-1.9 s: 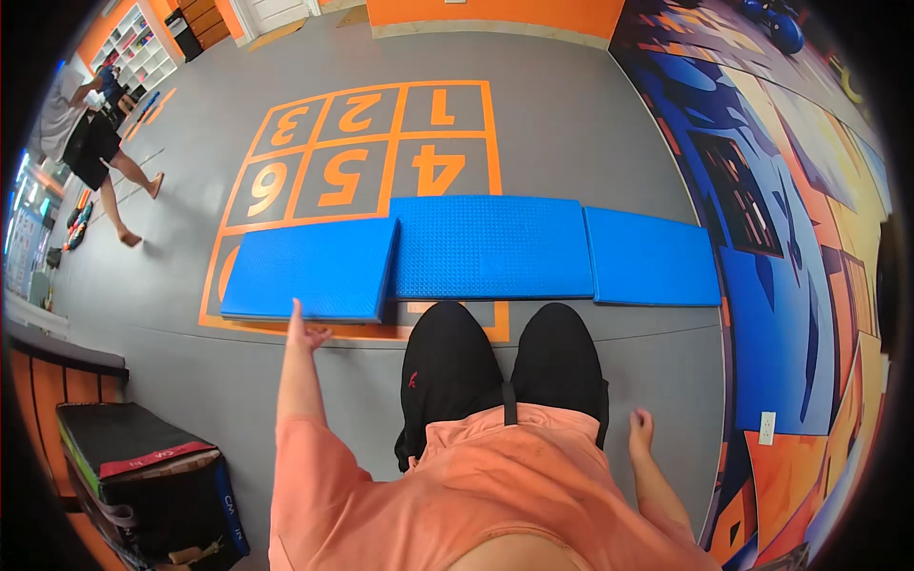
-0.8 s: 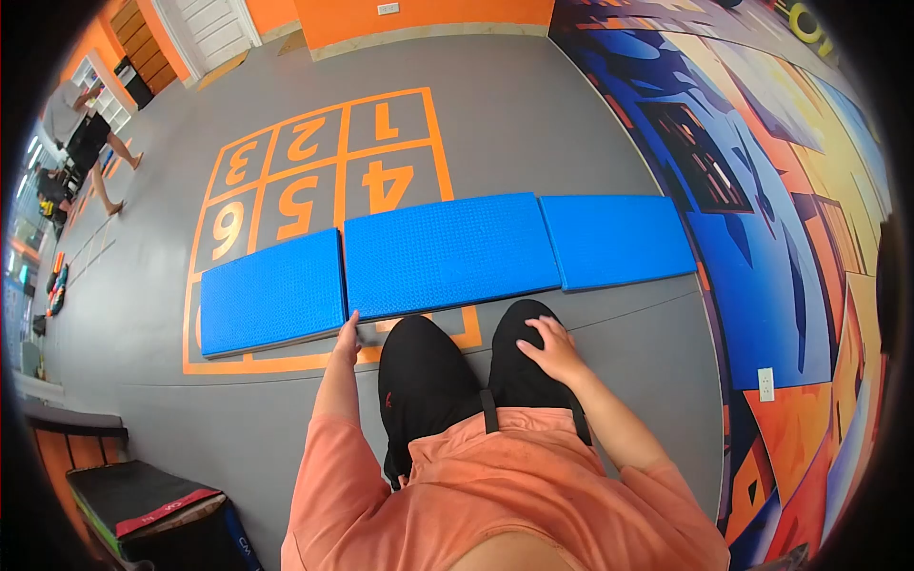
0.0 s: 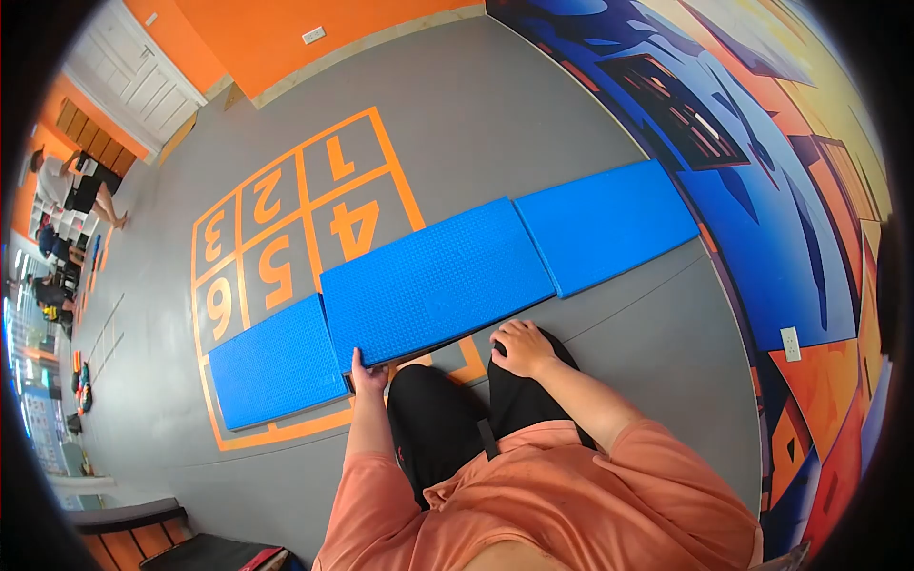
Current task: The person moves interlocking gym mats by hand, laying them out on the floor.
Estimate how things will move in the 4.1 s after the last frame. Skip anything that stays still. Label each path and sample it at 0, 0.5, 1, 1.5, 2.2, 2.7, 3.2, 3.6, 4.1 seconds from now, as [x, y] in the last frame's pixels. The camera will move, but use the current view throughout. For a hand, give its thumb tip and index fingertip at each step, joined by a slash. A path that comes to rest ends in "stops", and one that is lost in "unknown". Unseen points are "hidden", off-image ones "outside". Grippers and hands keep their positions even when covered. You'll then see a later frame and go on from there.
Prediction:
blue foam gym mat: [437, 283] [407, 280] [410, 313] [460, 318] [465, 283] [364, 141] [391, 90] [537, 30] hidden
left hand: [354, 347]/[369, 345] [329, 342]/[344, 325] [313, 437]/[324, 407] [376, 434]/[385, 415] [402, 371]/[412, 367] [288, 231]/[247, 241] [276, 149]/[280, 166] [313, 61]/[328, 112] unknown
right hand: [495, 352]/[497, 340] [493, 353]/[498, 338] [537, 333]/[510, 330] [543, 370]/[533, 356] [542, 315]/[520, 316] [512, 122]/[487, 151] [459, 23]/[459, 51] [714, 7]/[702, 52] unknown

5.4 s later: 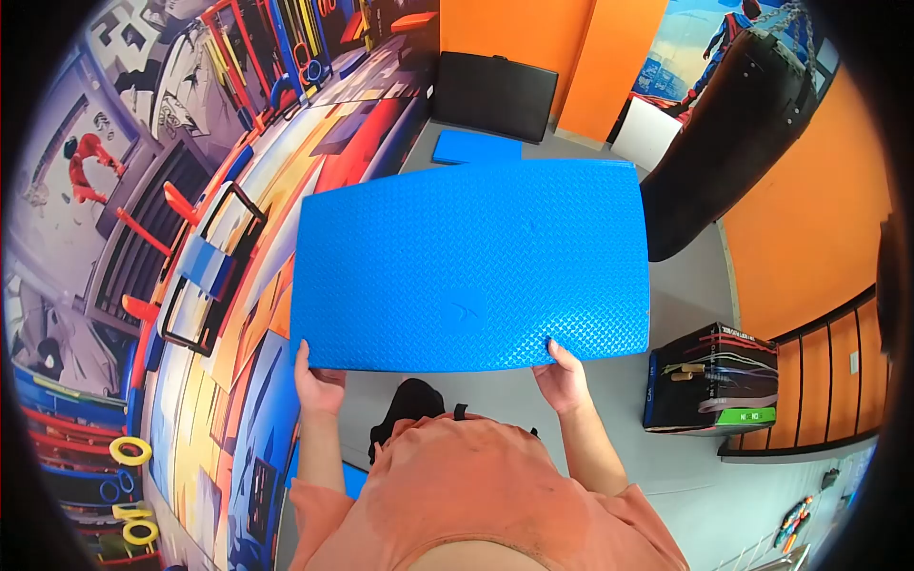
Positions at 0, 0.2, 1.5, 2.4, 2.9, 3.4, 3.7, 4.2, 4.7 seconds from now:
blue foam gym mat: [471, 266] [453, 223] [481, 96] [469, 66] [484, 63] [493, 48] [490, 70] [480, 164] [480, 164]
left hand: [301, 339]/[315, 329] [289, 297]/[306, 283] [395, 110]/[394, 106] [405, 78]/[407, 79] [431, 60]/[428, 65] [441, 47]/[437, 51] [433, 80]/[422, 83] [439, 77]/[434, 83] [473, 31]/[475, 29]
right hand: [553, 341]/[538, 325] [546, 291]/[530, 285] [571, 137]/[575, 136] [531, 83]/[534, 83] [541, 76]/[543, 80] [544, 61]/[547, 67] [540, 84]/[556, 89] [538, 80]/[554, 85] [538, 61]/[549, 63]

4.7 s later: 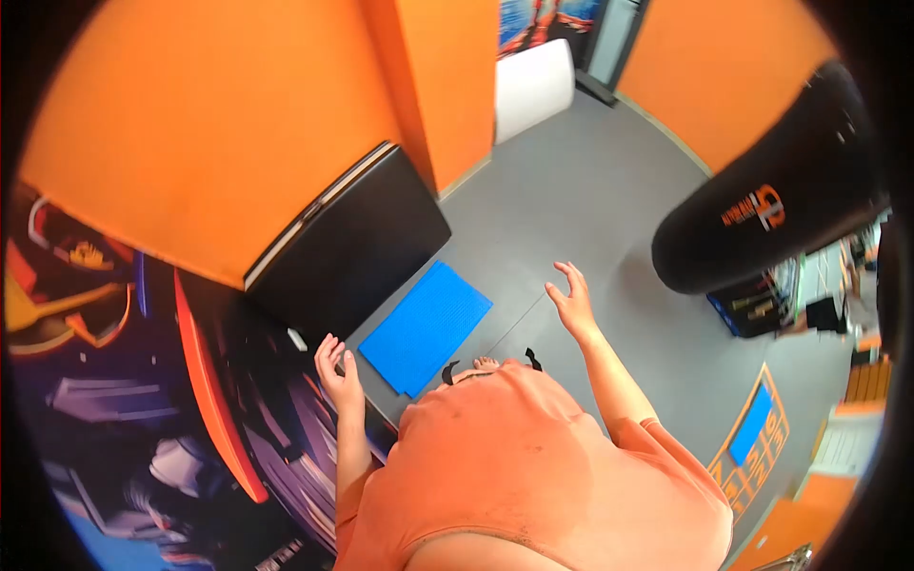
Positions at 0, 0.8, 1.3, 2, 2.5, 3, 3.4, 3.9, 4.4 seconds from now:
left hand: [347, 353]/[337, 340] [546, 396]/[556, 385] [704, 430]/[710, 426] [775, 376]/[778, 372] [803, 405]/[803, 405] [790, 433]/[788, 434] [804, 448]/[803, 448] [779, 410]/[778, 407] [786, 417]/[784, 415]
right hand: [548, 287]/[557, 264] [631, 497]/[635, 494] [688, 526]/[687, 524] [745, 510]/[742, 508] [661, 523]/[653, 521] [713, 530]/[709, 532] [793, 516]/[793, 515] [799, 516]/[797, 516] [801, 518]/[799, 518]

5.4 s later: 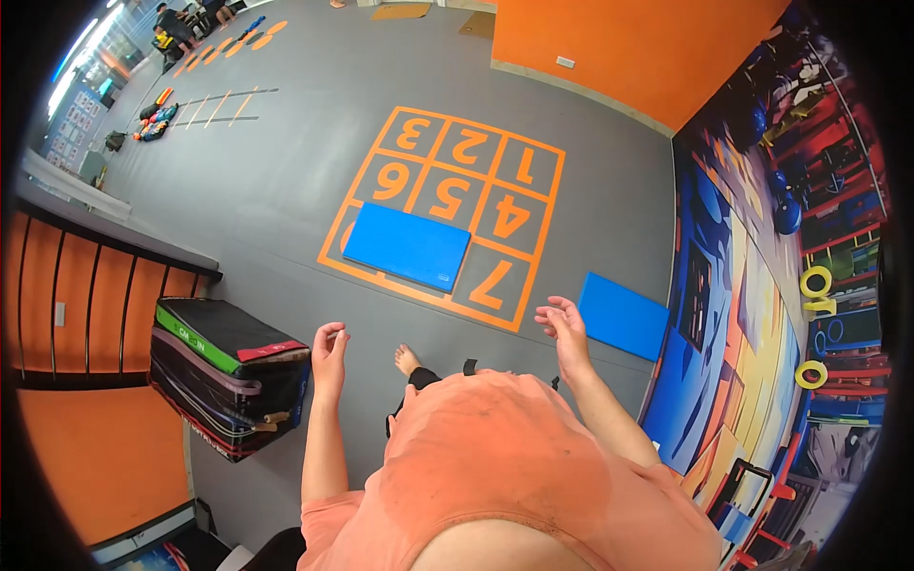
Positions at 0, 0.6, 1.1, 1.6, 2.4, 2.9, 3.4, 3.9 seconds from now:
blue foam gym mat: [406, 247] [406, 247] [406, 247] [406, 247] [404, 233] [415, 141] [382, 234] [390, 469]
left hand: [343, 332]/[342, 326] [282, 244]/[282, 240] [290, 194]/[288, 190] [322, 187]/[318, 181] [357, 221]/[358, 222] [337, 130]/[340, 124] [318, 146]/[335, 137] [408, 334]/[430, 327]
right hand: [552, 311]/[549, 300] [466, 233]/[475, 231] [427, 165]/[446, 169] [433, 198]/[454, 208] [446, 252]/[453, 256] [480, 179]/[492, 187] [360, 364]/[370, 375] [309, 531]/[310, 530]

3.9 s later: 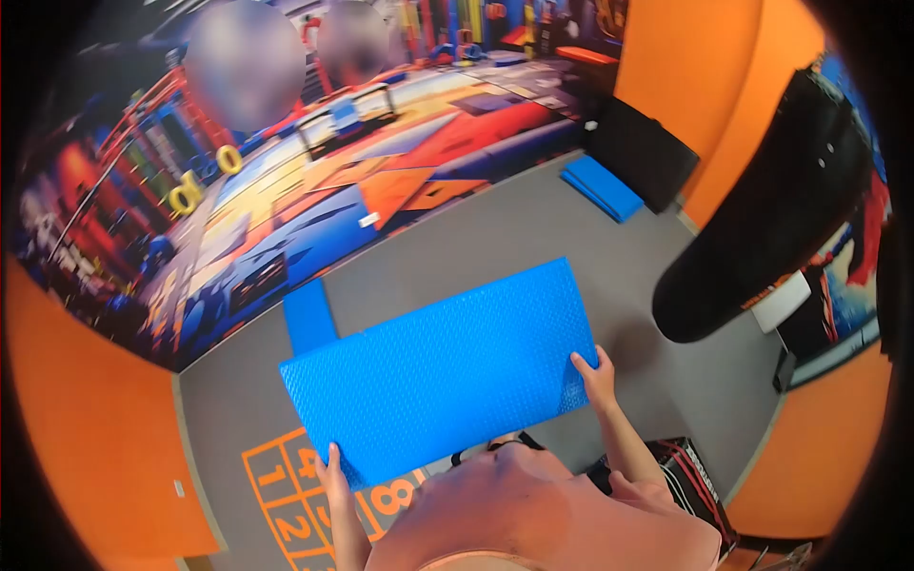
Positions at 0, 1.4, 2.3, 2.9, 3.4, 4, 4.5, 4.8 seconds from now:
blue foam gym mat: [443, 374] [506, 235] [544, 197] [569, 165] [596, 163] [618, 146] [617, 165] [603, 173]
left hand: [331, 446]/[327, 438] [421, 166]/[418, 170] [487, 123]/[483, 124] [522, 90]/[520, 92] [562, 82]/[560, 82] [586, 72]/[585, 71] [589, 93]/[581, 88] [583, 101]/[577, 100]
right hand: [575, 355]/[580, 354] [585, 229]/[588, 239] [612, 170]/[614, 180] [621, 131]/[622, 140] [634, 132]/[635, 141] [659, 110]/[660, 117] [657, 135]/[669, 145] [650, 137]/[661, 146]

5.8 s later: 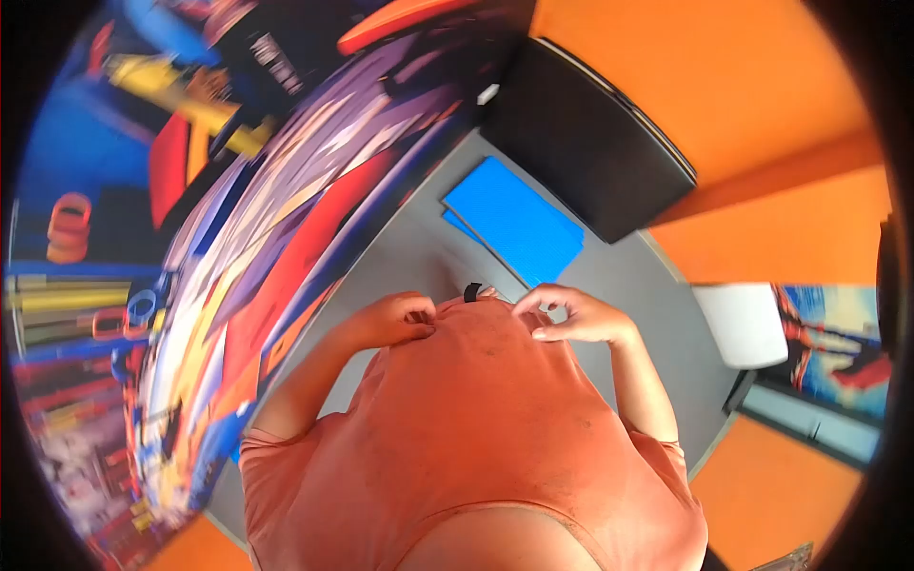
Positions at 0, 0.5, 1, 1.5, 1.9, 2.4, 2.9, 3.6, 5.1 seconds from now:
left hand: [431, 331]/[432, 326] [238, 384]/[241, 387] [282, 462]/[286, 460] [272, 505]/[256, 466] [285, 533]/[284, 517] outside outside [452, 521]/[453, 522] [302, 531]/[307, 525]
right hand: [533, 336]/[522, 317] [283, 341]/[287, 341] [321, 428]/[323, 422] [301, 439]/[289, 428] [327, 452]/[325, 452] outside outside outside/[288, 563] [226, 489]/[232, 482]

